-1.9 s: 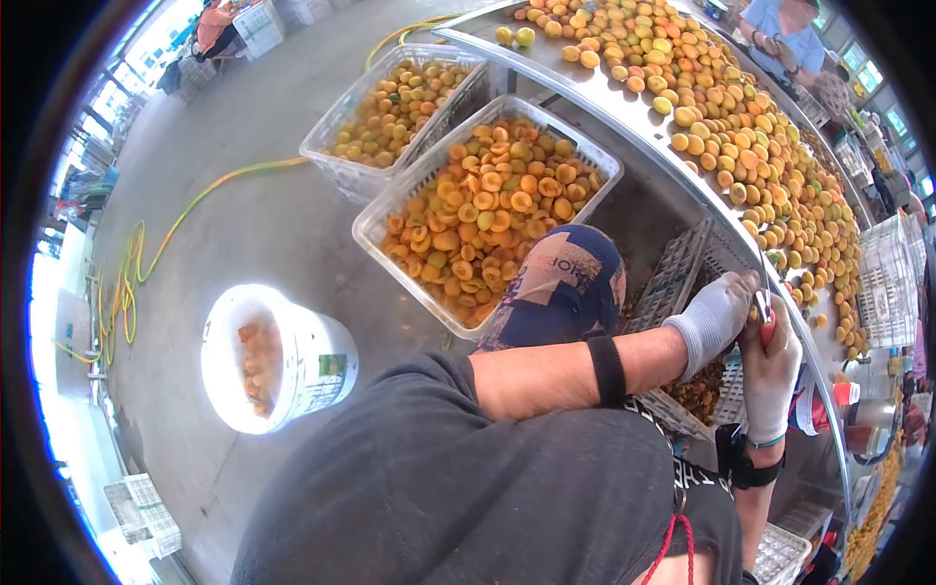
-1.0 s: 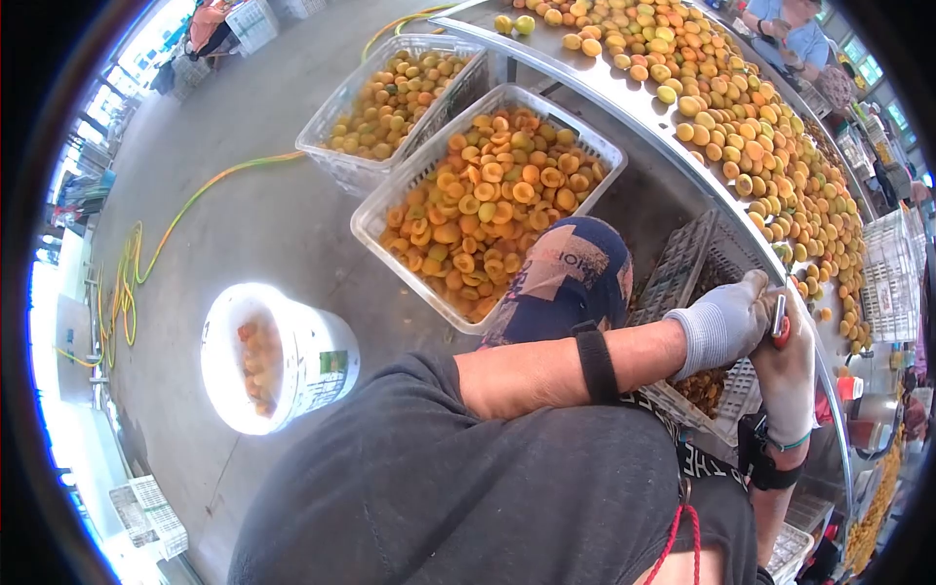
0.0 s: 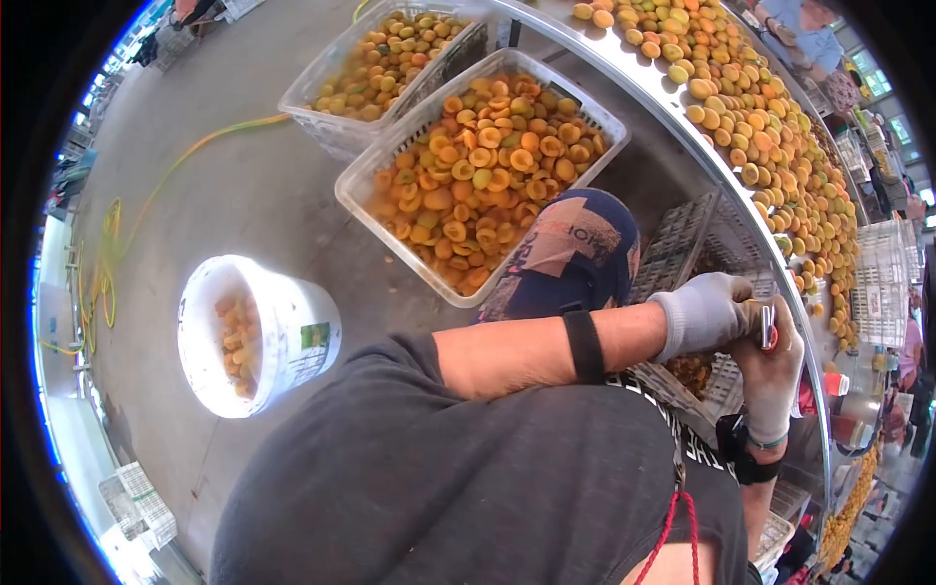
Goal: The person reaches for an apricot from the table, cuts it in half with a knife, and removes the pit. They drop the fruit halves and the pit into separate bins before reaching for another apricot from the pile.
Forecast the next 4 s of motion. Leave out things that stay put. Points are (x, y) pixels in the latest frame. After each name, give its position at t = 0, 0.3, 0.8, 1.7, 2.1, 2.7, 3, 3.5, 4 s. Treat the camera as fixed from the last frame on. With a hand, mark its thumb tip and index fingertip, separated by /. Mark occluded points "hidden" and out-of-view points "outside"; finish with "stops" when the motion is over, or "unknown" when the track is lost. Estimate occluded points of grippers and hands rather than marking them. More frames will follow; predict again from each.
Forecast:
red-handled knife: (768, 325) (743, 339) (807, 322) (728, 510) (772, 467) (830, 389) (831, 298) (849, 335) (837, 353)
yellow apricot: hidden hidden hidden hidden hidden (733, 92) (833, 243) (861, 315) (863, 336)
left hand: (775, 314)/(754, 325) (761, 333)/(765, 328) (787, 319)/(789, 329) outside (701, 30)/(689, 24) (731, 108)/(733, 88) (833, 261)/(837, 231) (859, 343)/(865, 302) (875, 321)/(865, 325)
right hand: (743, 335)/(754, 317) (748, 335)/(751, 314) (784, 353)/(790, 355) (719, 498)/(715, 500) (722, 517)/(719, 520) (824, 390)/(815, 389) (824, 310)/(815, 313) (840, 363)/(822, 368) (824, 369)/(817, 372)

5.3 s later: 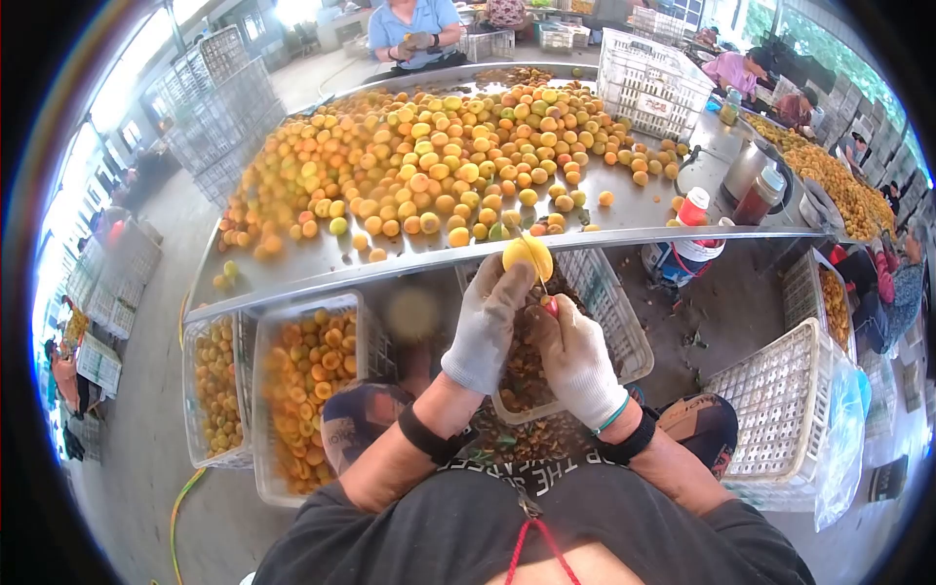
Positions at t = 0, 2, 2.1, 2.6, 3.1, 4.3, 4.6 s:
red-handled knife: (541, 282) (499, 305) (536, 281) (547, 260) (595, 243) (526, 319) (526, 313)
yellow apricot: (526, 260) hidden hidden hidden (532, 296) (512, 292) (518, 285)
left hand: (504, 252)/(534, 255) (558, 337)/(565, 323) (525, 304)/(547, 296) (526, 298)/(542, 286) (504, 269)/(534, 280) (462, 257)/(520, 273) (479, 260)/(529, 275)
right hand: (540, 309)/(544, 314) (533, 331)/(549, 328) (539, 306)/(546, 306) (545, 269)/(544, 284) (598, 291)/(598, 287) (531, 355)/(527, 369) (536, 340)/(534, 343)

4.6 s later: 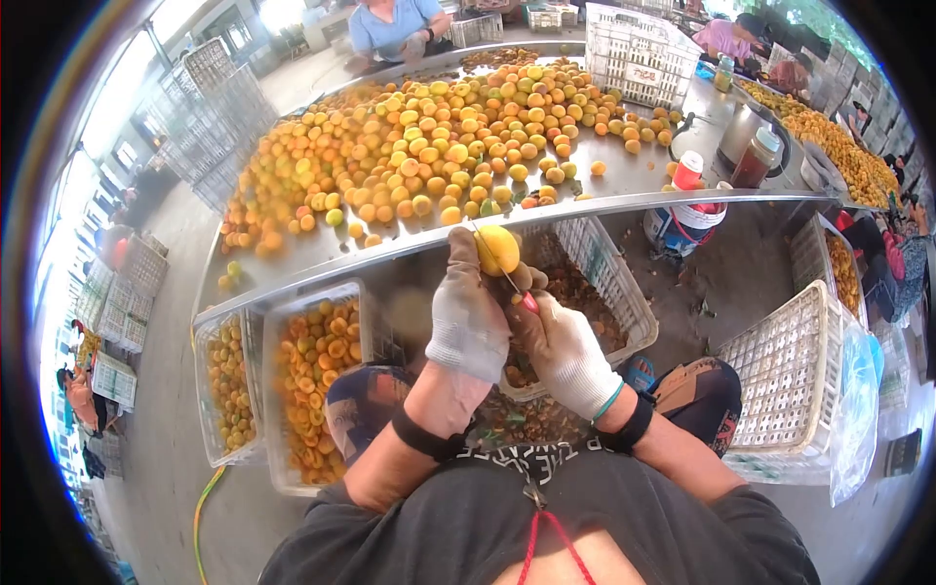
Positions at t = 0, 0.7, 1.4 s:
red-handled knife: (509, 279) (552, 268) (525, 271)
left hand: (454, 228)/(507, 241) (465, 237)/(500, 248) (527, 287)/(557, 297)
right hand: (520, 306)/(521, 310) (540, 291)/(545, 288) (547, 332)/(546, 297)

